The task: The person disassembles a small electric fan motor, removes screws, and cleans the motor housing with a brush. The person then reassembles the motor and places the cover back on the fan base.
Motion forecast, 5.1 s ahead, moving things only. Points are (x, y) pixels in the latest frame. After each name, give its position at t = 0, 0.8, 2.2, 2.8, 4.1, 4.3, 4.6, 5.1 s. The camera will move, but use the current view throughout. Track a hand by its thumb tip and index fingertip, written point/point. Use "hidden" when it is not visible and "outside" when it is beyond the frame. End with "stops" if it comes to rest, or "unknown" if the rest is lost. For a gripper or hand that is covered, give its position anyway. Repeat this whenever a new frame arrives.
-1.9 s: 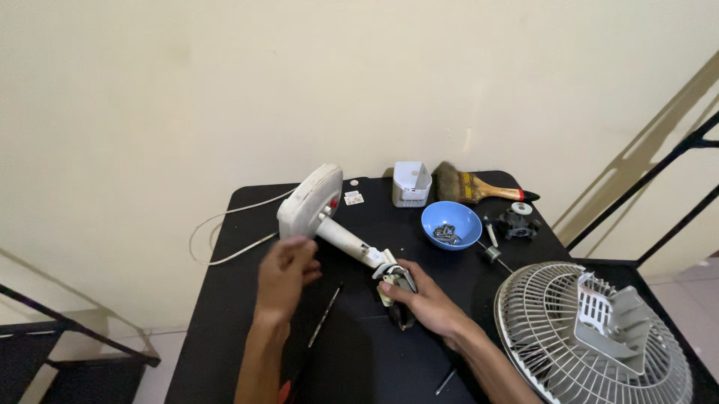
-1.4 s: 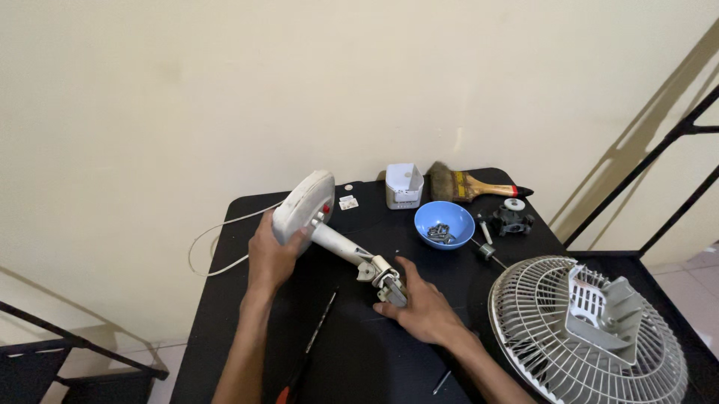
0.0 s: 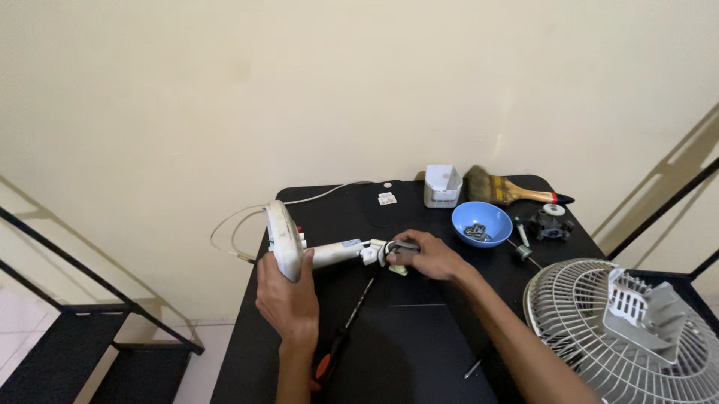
white fan base with neck and motor: (319, 256) (323, 247) (341, 246) stops
left hand: (310, 251)/(287, 260) (343, 250)/(317, 263) (342, 298)/(279, 240) (327, 296)/(268, 253) (367, 373)/(349, 342) outside/(359, 350) outside/(360, 343) outside/(353, 344)
right hand: (392, 261)/(396, 246) (384, 247)/(400, 242) (397, 266)/(420, 237) (397, 290)/(436, 247) (454, 370)/(471, 324) (457, 365)/(476, 325) (465, 377)/(487, 334) (460, 380)/(484, 333)

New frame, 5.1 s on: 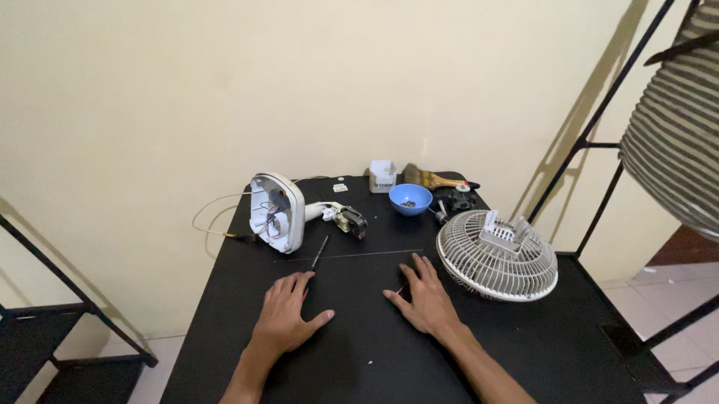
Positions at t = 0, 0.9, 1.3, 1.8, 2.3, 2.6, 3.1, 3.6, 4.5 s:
left hand: (331, 318)/(306, 276) (333, 307)/(310, 272) (335, 304)/(312, 273) (334, 303)/(313, 271) (335, 304)/(314, 274) (335, 303)/(315, 272) (338, 303)/(324, 274) (354, 298)/(346, 272) (372, 215)/(367, 208)
right hand: (387, 295)/(406, 265) (388, 293)/(406, 266) (389, 291)/(406, 264) (389, 291)/(406, 265) (388, 291)/(405, 264) (389, 291)/(406, 265) (392, 289)/(399, 264) (386, 284)/(393, 262) (374, 242)/(385, 217)

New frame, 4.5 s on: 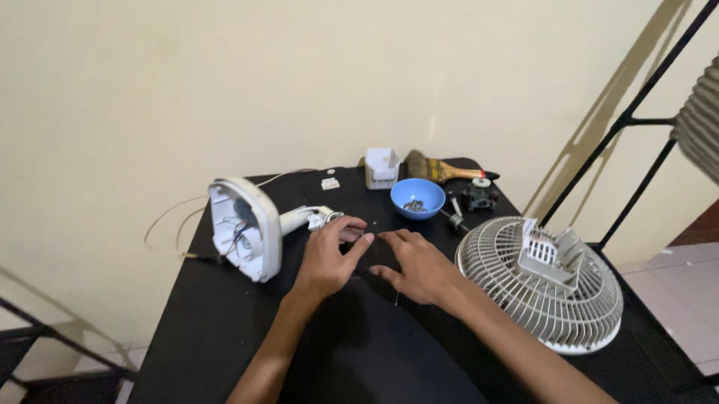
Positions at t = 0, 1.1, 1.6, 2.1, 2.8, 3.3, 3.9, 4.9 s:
wide paintbrush with wooden handle: (440, 169) (437, 170) (437, 172) (434, 165) (367, 149) (373, 175) (408, 215) (391, 225)
left hand: (370, 236)/(362, 225) (385, 212)/(373, 200) (380, 219)/(366, 208) (379, 215)/(365, 205) (383, 172)/(394, 176) (386, 182)/(405, 187) (349, 234)/(353, 234) (358, 260)/(343, 223)
right hand: (374, 271)/(387, 233) (469, 178)/(475, 171) (457, 179)/(459, 173) (459, 167)/(467, 163) (402, 176)/(401, 170) (408, 210)/(408, 181) (434, 214)/(430, 207) (386, 224)/(387, 211)

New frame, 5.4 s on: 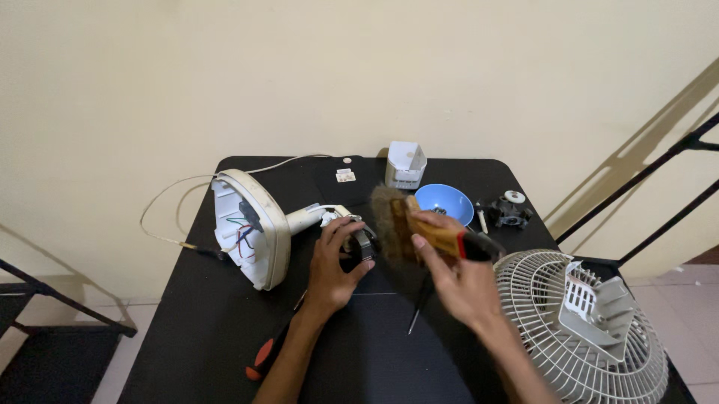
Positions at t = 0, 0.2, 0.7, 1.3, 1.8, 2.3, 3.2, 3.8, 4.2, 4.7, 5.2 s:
wide paintbrush with wooden handle: (413, 231) (393, 242) (389, 247) (398, 256) (393, 252) (397, 244) (399, 235) (331, 275) (327, 275) (324, 269) (336, 250)
left hand: (371, 266)/(362, 225) (371, 262)/(359, 221) (370, 260)/(350, 211) (361, 248)/(333, 208) (352, 241)/(322, 206) (355, 245)/(325, 207) (364, 253)/(346, 214) (349, 296)/(353, 284) (330, 315)/(326, 293) (318, 316)/(312, 278) (329, 310)/(321, 250)
right hand: (418, 241)/(415, 216) (398, 262)/(393, 237) (400, 270)/(391, 245) (410, 277)/(400, 256) (405, 278)/(391, 256) (408, 267)/(395, 241) (402, 255)/(395, 232) (358, 325)/(343, 297) (382, 269)/(394, 238) (369, 256)/(381, 229) (366, 249)/(379, 225)

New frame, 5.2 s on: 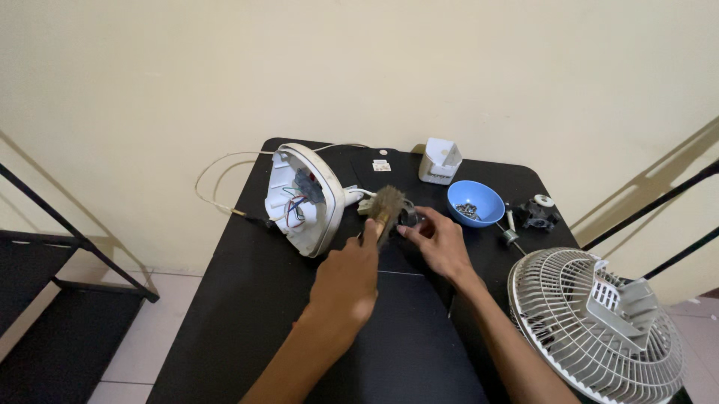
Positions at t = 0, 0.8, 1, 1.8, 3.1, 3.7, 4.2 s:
wide paintbrush with wooden handle: (380, 224) (375, 234) (373, 237) (372, 236) (377, 237) (384, 235) (375, 221)
screwdriver with red and black handle: (321, 302) (321, 302) (321, 302) (321, 302) (321, 302) (321, 302) (297, 296)
left hand: (367, 278)/(365, 223) (380, 259)/(381, 227) (380, 273)/(372, 249) (373, 282)/(367, 255) (376, 277)/(384, 237) (378, 282)/(391, 236) (364, 244)/(361, 209)
right hand: (401, 231)/(414, 211) (414, 218)/(417, 203) (415, 224)/(421, 207) (418, 225)/(425, 207) (423, 231)/(430, 211) (425, 231)/(433, 212) (429, 227)/(436, 211)

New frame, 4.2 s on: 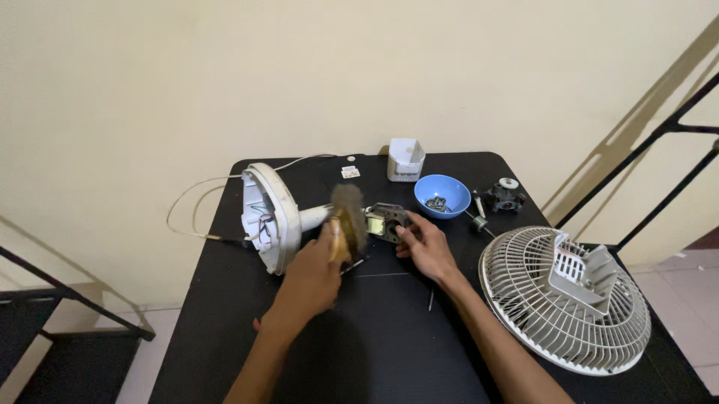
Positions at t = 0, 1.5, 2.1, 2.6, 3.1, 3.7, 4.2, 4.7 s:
white fan base with neck and motor: (295, 220) (288, 218) (282, 211) (294, 220) stops
wide paintbrush with wooden handle: (343, 231) (348, 209) (365, 183) (408, 215) (457, 162) (468, 131) (468, 148) (467, 149)
screwdriver with red and black handle: (270, 318) (275, 302) (312, 289) stops
left hand: (334, 255)/(327, 222) (355, 225)/(346, 221) (341, 225)/(344, 185) (421, 266)/(401, 227) (379, 237)/(382, 240) (399, 200)/(401, 201) (360, 194)/(360, 194) (343, 191)/(343, 188)
right hand: (398, 228)/(405, 211) (396, 263)/(375, 242) (385, 272)/(383, 228) (402, 254)/(411, 207) (452, 167)/(471, 153) (477, 144)/(459, 128) (459, 160)/(454, 157) (451, 168)/(441, 166)

